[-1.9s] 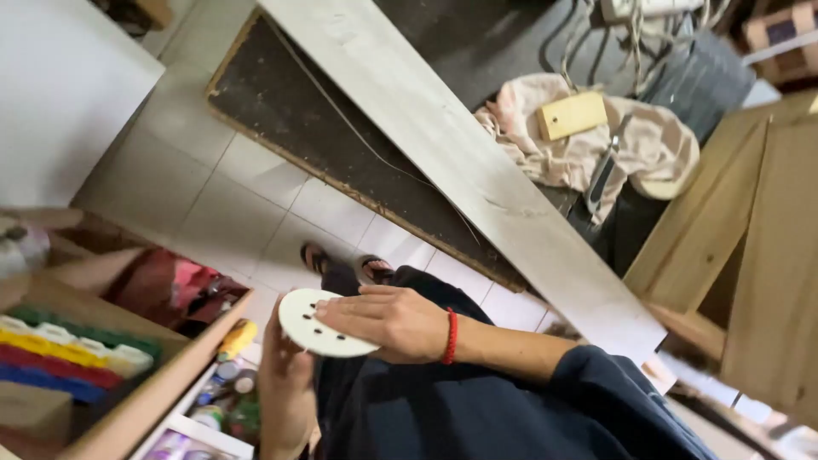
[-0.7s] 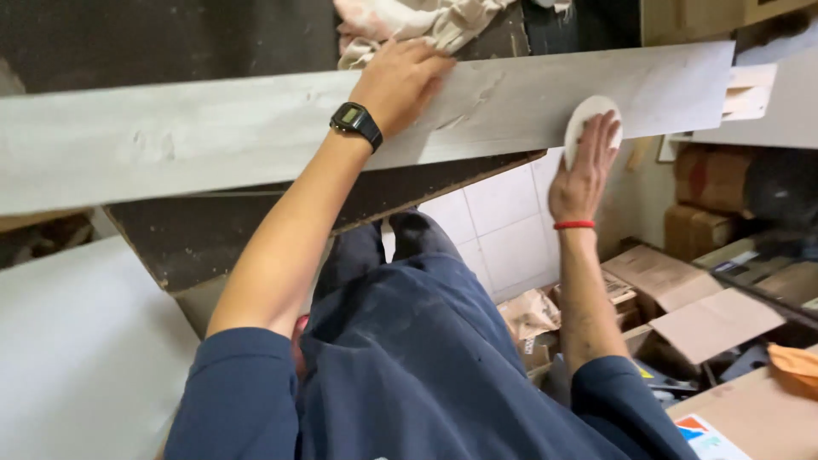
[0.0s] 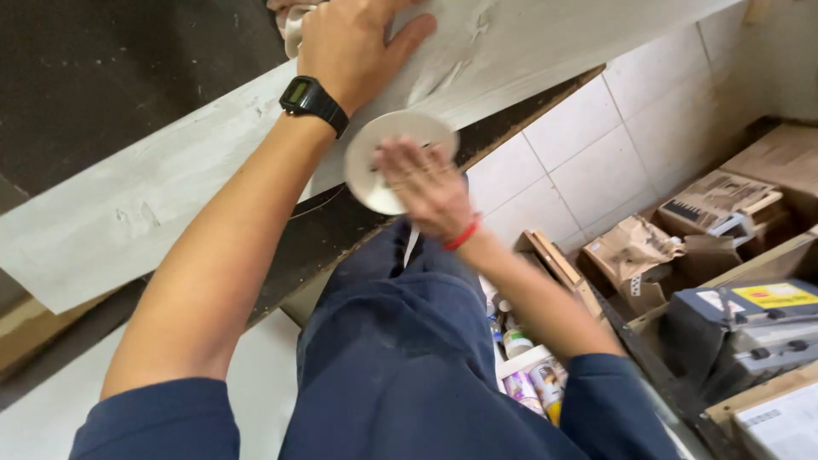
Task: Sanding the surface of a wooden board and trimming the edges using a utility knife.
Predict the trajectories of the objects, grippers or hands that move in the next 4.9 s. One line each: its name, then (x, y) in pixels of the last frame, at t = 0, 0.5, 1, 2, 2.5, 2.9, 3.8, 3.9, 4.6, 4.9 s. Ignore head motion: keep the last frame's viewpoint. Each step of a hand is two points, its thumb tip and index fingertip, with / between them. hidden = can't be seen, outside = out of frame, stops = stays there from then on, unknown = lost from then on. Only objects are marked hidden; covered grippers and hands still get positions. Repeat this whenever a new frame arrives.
round sanding disc with holes: (401, 161) (364, 182) (582, 69) (504, 73) (448, 123) (369, 169) (619, 58) (416, 120) (484, 99) (639, 14)
left hand: (429, 22)/(415, 1) (427, 20)/(378, 29) (428, 22)/(376, 34) (410, 12)/(415, 4) (408, 12)/outside (411, 10)/outside (418, 13)/outside (423, 14)/outside (453, 64)/outside (465, 57)/outside
right hand: (402, 184)/(379, 157) (356, 218)/(360, 175) (538, 96)/(577, 59) (486, 127)/(507, 76) (441, 150)/(450, 108) (381, 193)/(363, 165) (600, 121)/(647, 55) (415, 153)/(419, 115) (545, 96)/(538, 46) (665, 45)/outside

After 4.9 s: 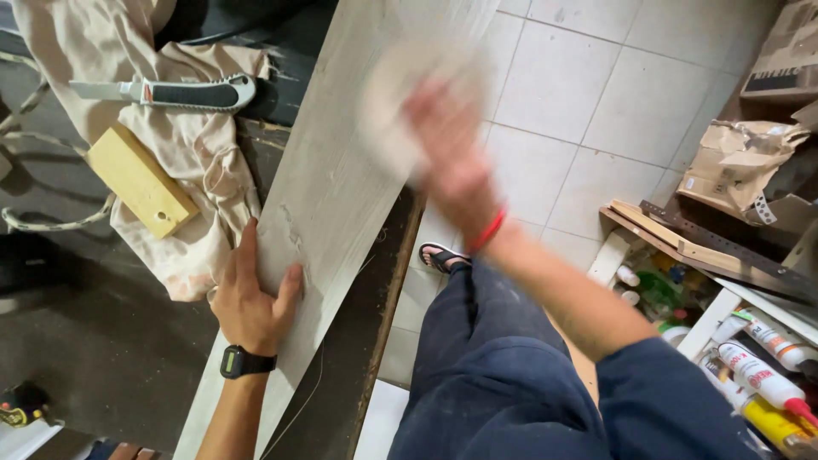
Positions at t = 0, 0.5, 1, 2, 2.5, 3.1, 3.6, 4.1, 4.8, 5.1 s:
round sanding disc with holes: (422, 109) (562, 3) (647, 80) (359, 69) stops
silver and black utility knife: (173, 93) (173, 93) (173, 93) (153, 97) (213, 139) (322, 216) (399, 260) (403, 242) (415, 218) (418, 211)
left hand: (296, 267)/(249, 224) (288, 263)/(238, 220) (399, 177)/(429, 128) (384, 232)/(376, 195) (345, 246)/(343, 238) (285, 254)/(262, 230) (368, 241)/(307, 193) (364, 228)/(308, 173) (379, 203)/(322, 149) (381, 198)/(325, 141)
right hand: (430, 148)/(415, 106) (549, 22)/(530, 10) (654, 110)/(637, 81) (216, 137)/(182, 84) unknown

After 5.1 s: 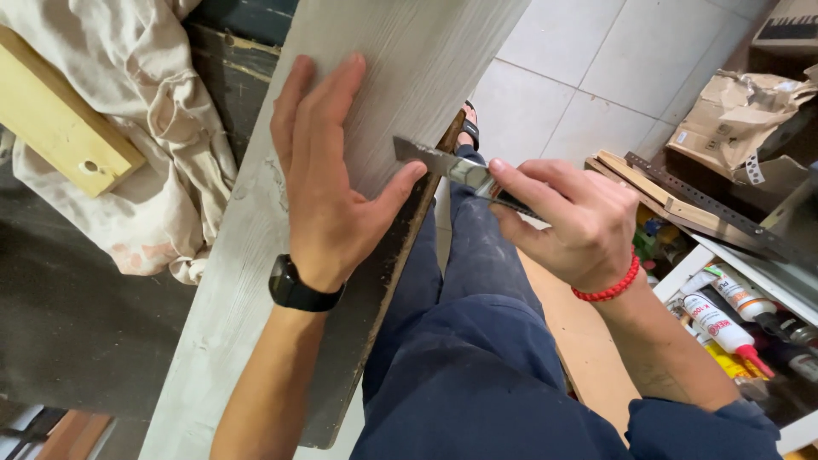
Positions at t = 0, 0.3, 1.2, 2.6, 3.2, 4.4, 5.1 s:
silver and black utility knife: (476, 178) (467, 181) (494, 148) (499, 133) (523, 103) (521, 125) (537, 87)
left hand: (421, 156)/(356, 69) (412, 165)/(347, 77) (438, 127)/(373, 31) (445, 112)/(378, 31) (468, 81)/outside outside (474, 68)/outside
right hand: (493, 188)/(496, 170) (488, 193)/(487, 175) (515, 159)/(515, 136) (524, 144)/(521, 120) (550, 107)/(547, 92) (544, 137)/(543, 108) (566, 91)/(560, 71)

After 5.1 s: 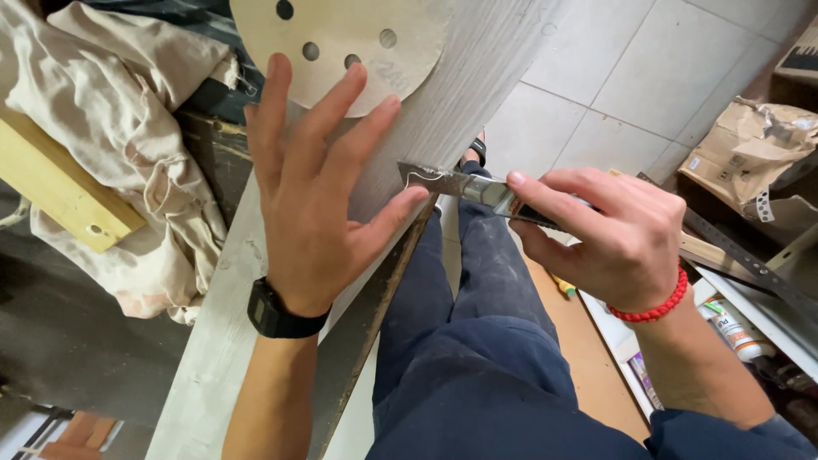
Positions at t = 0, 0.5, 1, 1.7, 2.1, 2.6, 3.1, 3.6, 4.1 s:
silver and black utility knife: (491, 193) (506, 173) (491, 181) (505, 166) (500, 165) (535, 137) (505, 165) (557, 108) (580, 85)
left hand: (431, 177)/(393, 106) (442, 153)/(408, 111) (428, 159)/(389, 117) (442, 142)/(406, 98) (441, 143)/(401, 89) (466, 111)/(442, 56) (442, 148)/(406, 88) (486, 85)/(469, 5) (510, 50)/outside
right hand: (520, 197)/(511, 184) (534, 176)/(529, 164) (514, 199)/(515, 174) (530, 170)/(527, 155) (522, 180)/(524, 155) (568, 133)/(558, 124) (539, 163)/(528, 153) (593, 108)/(585, 94) (616, 86)/(612, 66)

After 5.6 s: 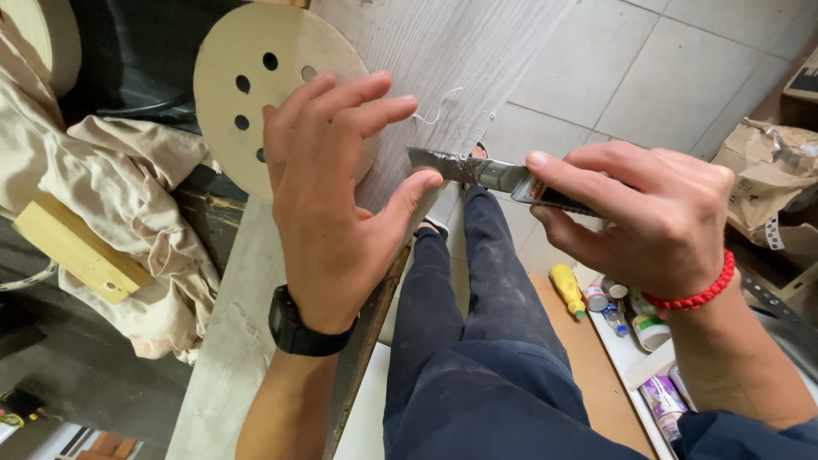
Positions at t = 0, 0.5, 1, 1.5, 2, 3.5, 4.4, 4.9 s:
silver and black utility knife: (511, 179) (548, 142) (610, 84) (507, 175) (561, 114) (609, 67) outside (655, 175)
left hand: (436, 166)/(404, 110) (476, 134)/(447, 53) (534, 57)/outside (441, 165)/(403, 100) (479, 94)/(459, 23) (524, 43)/outside outside (552, 301)/(532, 203)
right hand: (541, 174)/(532, 162) (579, 149)/(578, 124) (638, 98)/(648, 52) (532, 181)/(530, 159) (585, 127)/(590, 94) (628, 79)/(639, 40) (712, 1)/outside (662, 219)/(648, 188)

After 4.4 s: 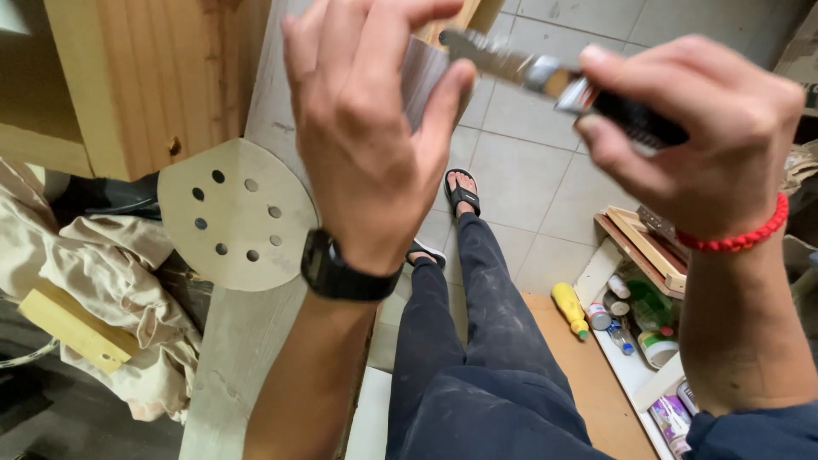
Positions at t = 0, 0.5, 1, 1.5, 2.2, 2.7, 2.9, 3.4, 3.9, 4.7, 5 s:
round sanding disc with holes: (236, 215) (236, 215) (248, 226) (335, 276) (472, 66) (368, 231) (404, 175) (367, 218) (433, 107) (455, 105) (408, 167)
silver and black utility knife: (560, 84) (559, 248) (209, 433) (189, 441) (203, 436) (200, 441) (201, 437) stops
left hand: (469, 56)/(437, 13) (459, 379)/(433, 295) (262, 442)/(242, 437) (188, 431)/(173, 432) (206, 420)/(196, 431) (206, 417)/(195, 428) (203, 416)/(197, 428) (209, 412)/(195, 418) (206, 409)/(193, 418) stops
right hand: (584, 101)/(592, 56) (563, 291)/(563, 255) (268, 289)/(212, 235) (366, 308)/(312, 297) (482, 145)/(459, 108) (408, 223)/(405, 196) (434, 195)/(420, 173) (394, 240)/(383, 219) (472, 150)/(447, 122) (471, 128)/(484, 84) (420, 220)/(421, 184)

